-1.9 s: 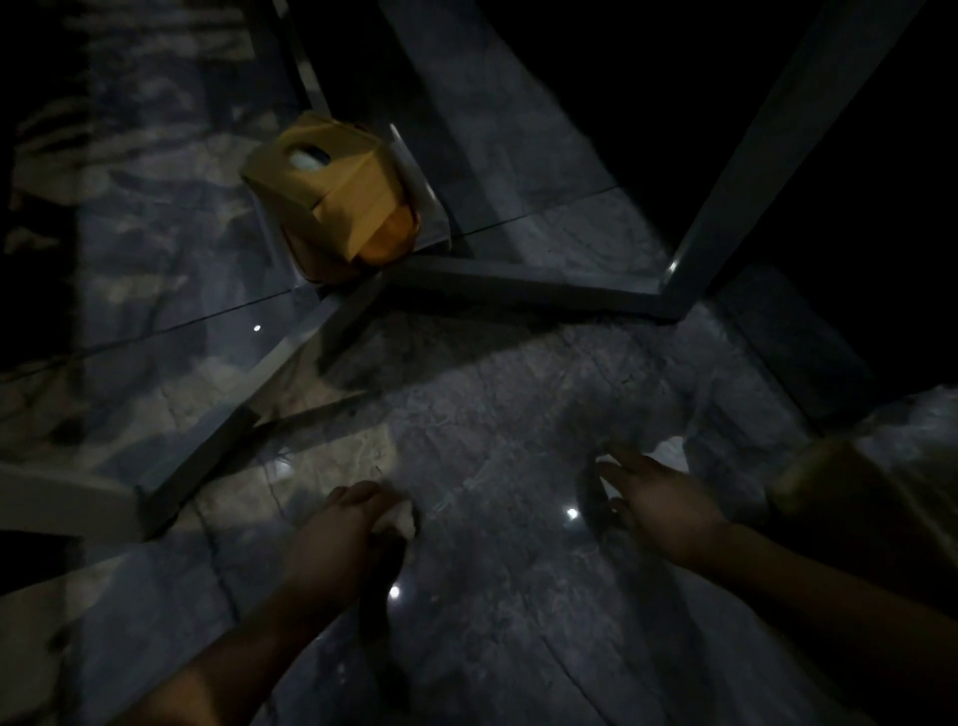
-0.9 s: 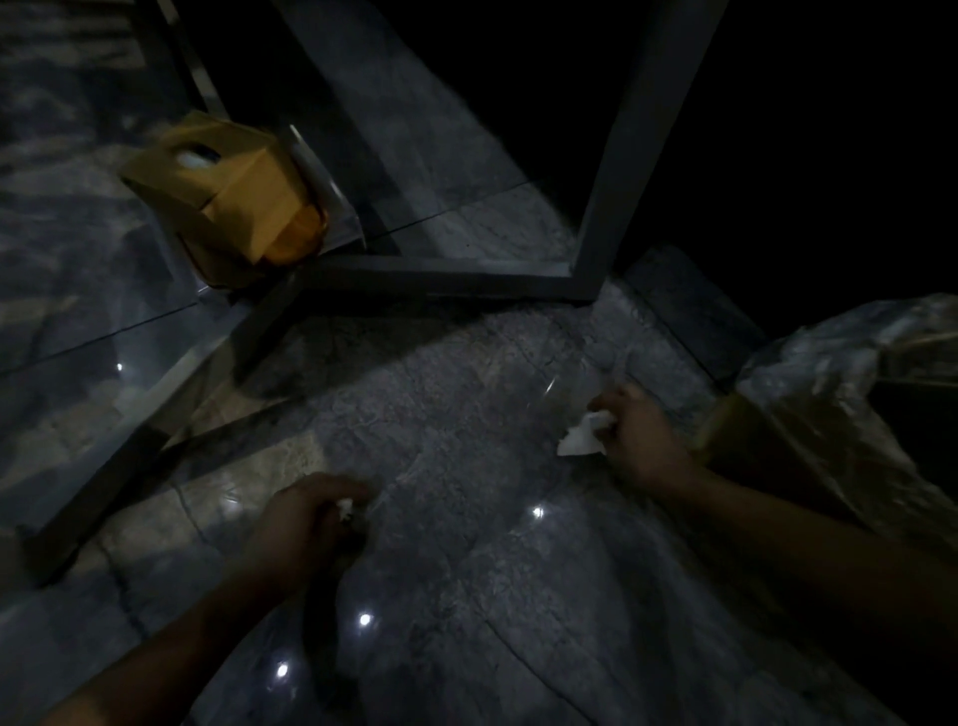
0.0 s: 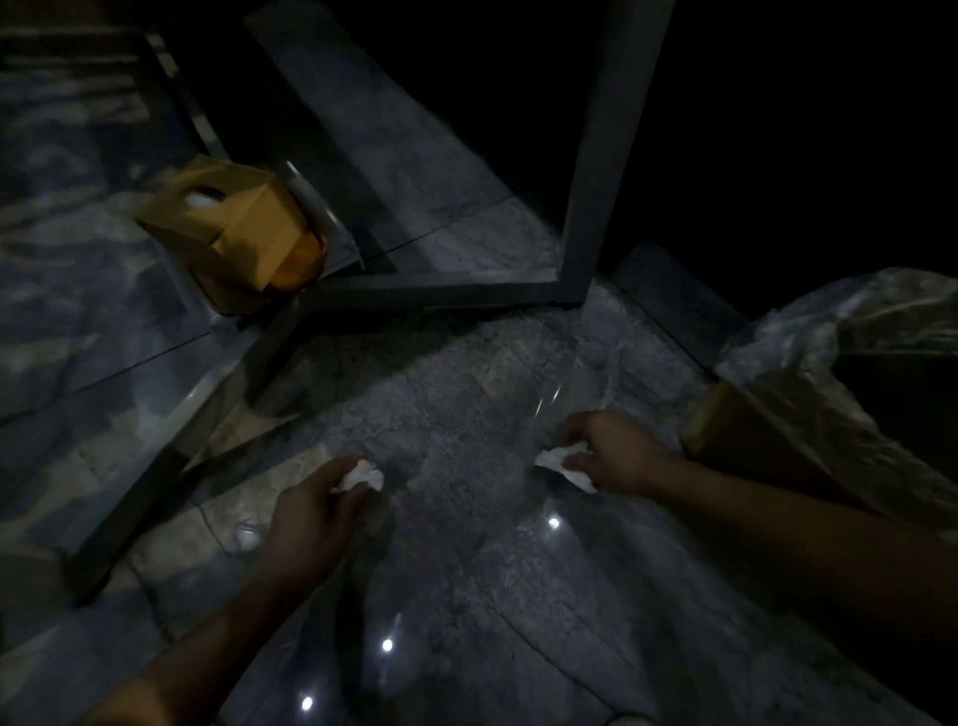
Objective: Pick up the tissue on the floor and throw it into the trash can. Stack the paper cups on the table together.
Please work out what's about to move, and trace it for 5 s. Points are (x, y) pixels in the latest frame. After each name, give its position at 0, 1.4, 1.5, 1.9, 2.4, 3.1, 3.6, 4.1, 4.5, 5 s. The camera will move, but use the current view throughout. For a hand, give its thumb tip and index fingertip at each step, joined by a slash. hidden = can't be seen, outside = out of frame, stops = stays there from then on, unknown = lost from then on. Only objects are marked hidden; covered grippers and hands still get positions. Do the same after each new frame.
crumpled white tissue: (361, 477) outside outside (944, 375) hidden hidden hidden hidden hidden hidden
crumpled white tissue: (566, 464) outside outside outside hidden hidden hidden hidden hidden hidden
left hand: (375, 481)/(371, 467) outside outside outside/(938, 353) (931, 357)/(902, 352) unknown
right hand: (561, 458)/(559, 443) outside outside outside outside unknown

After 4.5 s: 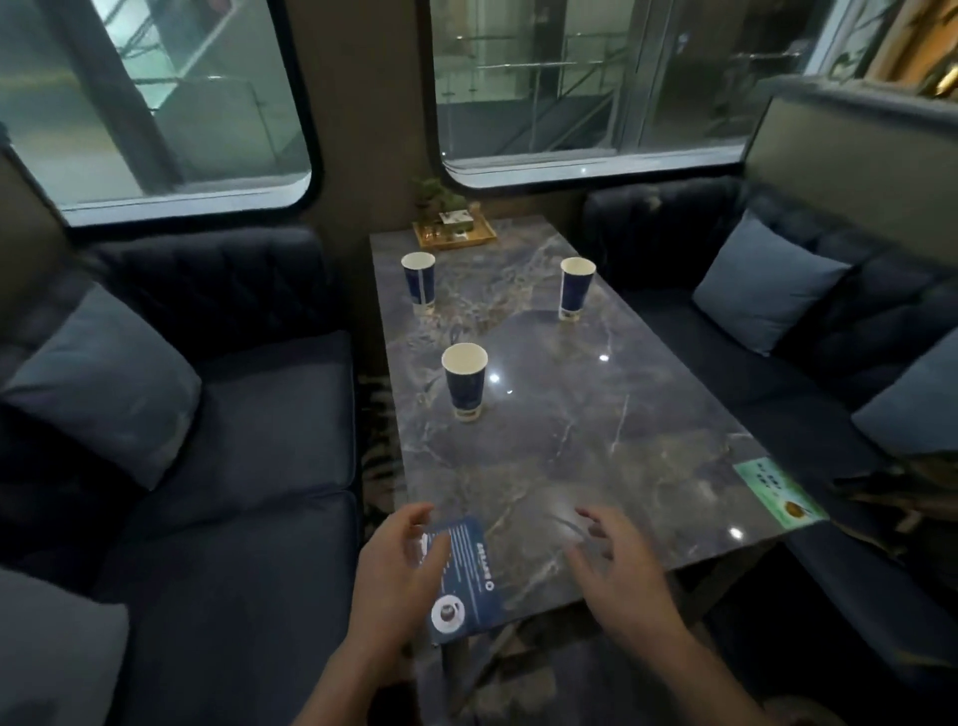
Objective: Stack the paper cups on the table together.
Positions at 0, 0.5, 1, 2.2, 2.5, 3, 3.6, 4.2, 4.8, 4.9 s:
blue paper cup: (465, 380) (465, 380) (465, 380) (503, 379) (500, 381) (488, 349) (461, 323) (460, 321) (456, 325) (457, 331)
left hand: (443, 536)/(433, 508) (434, 434)/(426, 409) (456, 383)/(446, 355) (496, 369)/(512, 356) (496, 371)/(510, 357) (480, 339)/(499, 333) (454, 306)/(471, 296) (434, 303)/(440, 306) (426, 288)/(417, 270) (428, 283)/(419, 267)
right hand: (566, 552)/(571, 516) (496, 449)/(507, 418) (469, 392)/(506, 372) (482, 388)/(518, 360) (471, 381)/(522, 361) (463, 345)/(498, 333) (442, 334)/(471, 311) (435, 319)/(470, 307) (435, 326)/(463, 305) (437, 329)/(467, 314)

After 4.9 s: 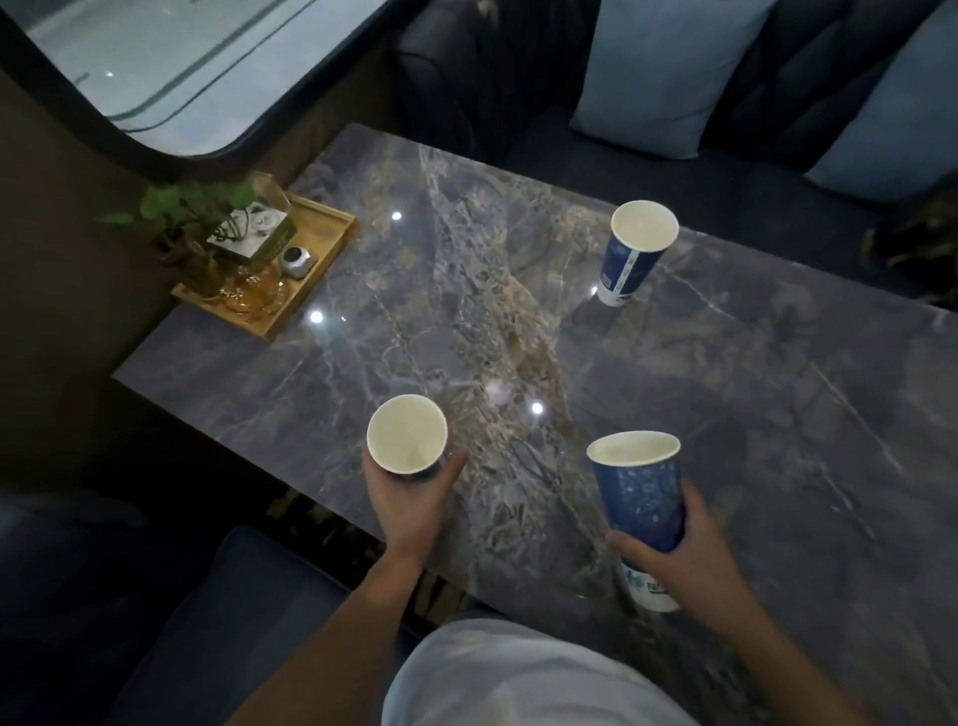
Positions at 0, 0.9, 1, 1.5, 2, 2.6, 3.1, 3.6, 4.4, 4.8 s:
blue paper cup: (641, 513) (680, 491) (683, 493) (688, 492) (690, 491) (684, 496) (678, 508) (685, 481) (721, 442) (721, 434)
blue paper cup: (409, 439) (520, 374) (546, 370) (610, 384) (663, 419) (651, 447) (647, 460) (658, 433) (710, 395) (709, 391)
left hand: (461, 450)/(390, 423) (517, 354)/(494, 351) (543, 344)/(517, 346) (619, 368)/(596, 361) (650, 418)/(642, 402) (676, 474)/(660, 410) (658, 500)/(669, 430) (678, 461)/(687, 396) (669, 259)/(632, 208) (690, 256)/(659, 199)
right hand: (608, 542)/(641, 479) (645, 530)/(685, 453) (652, 530)/(688, 452) (659, 532)/(689, 453) (661, 530)/(689, 446) (659, 537)/(681, 449) (661, 550)/(670, 463) (661, 521)/(676, 436) (689, 472)/(729, 413) (689, 463)/(730, 402)

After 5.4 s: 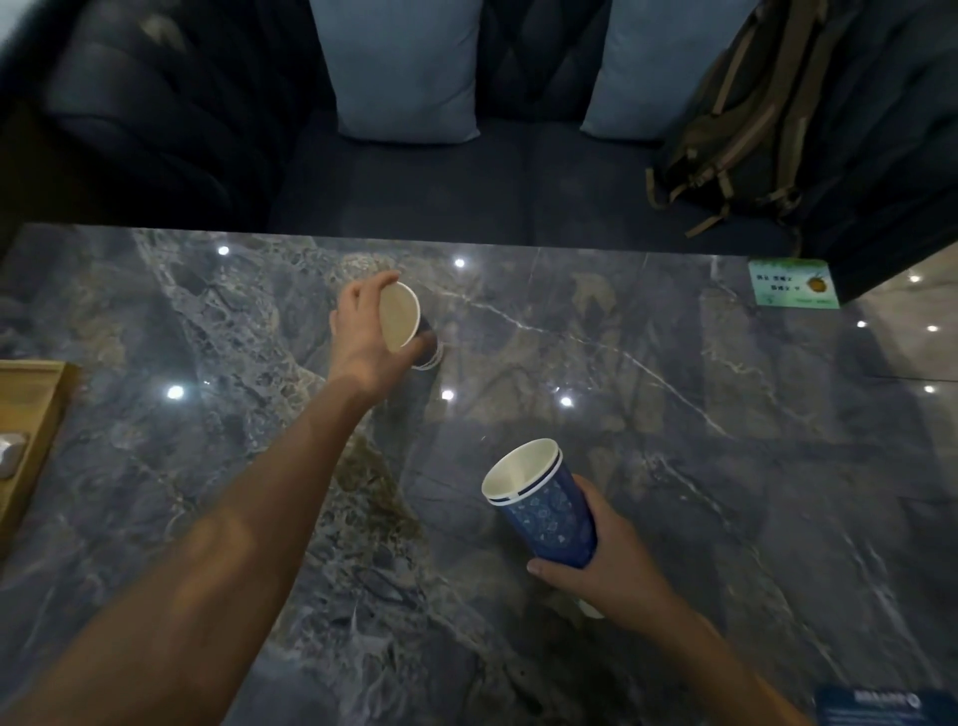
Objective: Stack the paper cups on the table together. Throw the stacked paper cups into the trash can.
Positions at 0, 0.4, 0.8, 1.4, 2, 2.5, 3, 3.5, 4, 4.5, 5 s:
blue paper cup: (549, 521) (548, 551) (539, 586) (518, 606) (486, 619) (478, 643) (545, 594) (692, 611) (814, 608) outside outside
blue paper cup: (524, 472) (521, 500) (506, 536) (472, 563) (442, 547) (434, 544) (484, 507) (661, 500) (814, 482) outside outside
blue paper cup: (404, 323) (398, 408) (390, 451) (437, 528) (442, 517) (438, 506) (468, 467) (609, 452) (741, 422) (889, 436) outside
left hand: (429, 335)/(395, 277) (368, 392)/(339, 369) (311, 438)/(324, 421) (416, 512)/(416, 477) (436, 555)/(455, 500) (428, 541)/(446, 494) (459, 529)/(461, 469) (726, 624)/(657, 537) (865, 627)/(787, 522) outside/(932, 543) outside
right hand: (524, 566)/(546, 475) (521, 604)/(545, 503) (516, 645)/(535, 539) (505, 665)/(509, 551) (465, 679)/(462, 564) (456, 668)/(460, 565) (583, 664)/(562, 587) (736, 646)/(698, 577) (867, 668)/(820, 581) outside/(936, 594) outside

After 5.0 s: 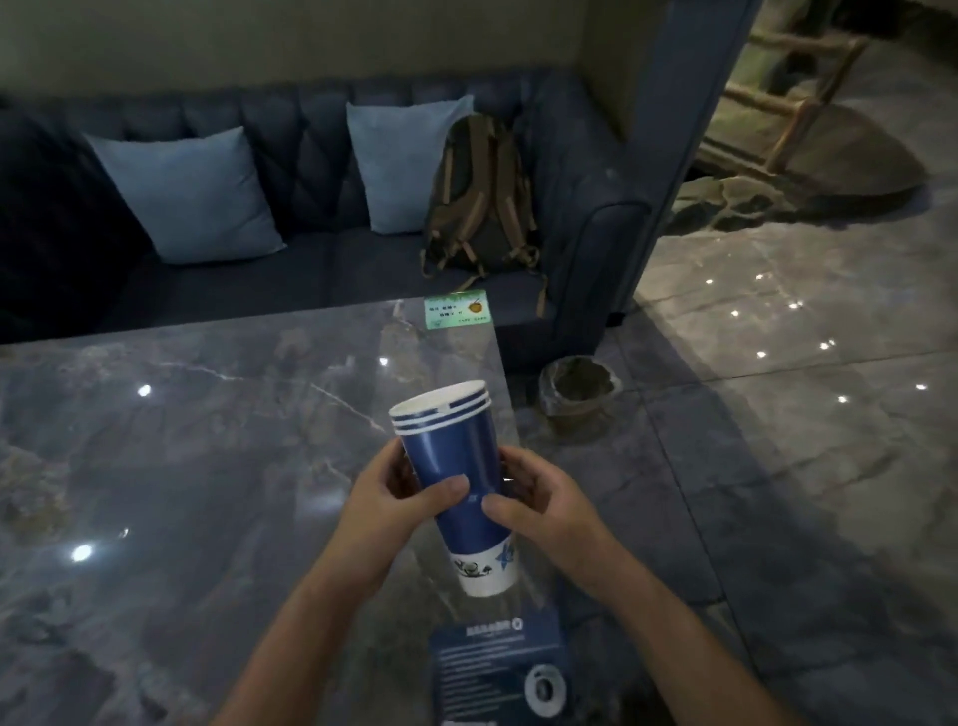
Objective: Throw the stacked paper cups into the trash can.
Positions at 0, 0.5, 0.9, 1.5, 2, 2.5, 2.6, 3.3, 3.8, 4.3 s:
blue paper cup: (463, 491) (495, 505) (570, 477) (720, 339) (677, 319) (618, 296) (615, 299) (602, 347) (582, 366) (578, 349)
blue paper cup: (442, 416) (478, 422) (551, 402) (740, 307) (711, 308) (650, 293) (647, 295) (620, 344) (594, 367) (587, 355)
blue paper cup: (440, 401) (476, 411) (550, 392) (745, 302) (717, 305) (654, 290) (651, 293) (624, 342) (598, 365) (590, 353)
left hand: (466, 481)/(449, 434) (500, 483)/(485, 442) (573, 456)/(526, 424) (694, 368)/(663, 368) (628, 348)/(627, 355) (578, 334)/(578, 333) (578, 338)/(579, 335) (585, 377)/(581, 370) (586, 386)/(585, 374) (572, 373)/(577, 367)
right hand: (480, 498)/(478, 448) (504, 507)/(503, 455) (591, 425)/(578, 387) (757, 318)/(737, 322) (705, 332)/(703, 334) (648, 310)/(649, 308) (645, 312)/(650, 317) (620, 359)/(632, 358) (591, 376)/(594, 381) (599, 363)/(609, 370)

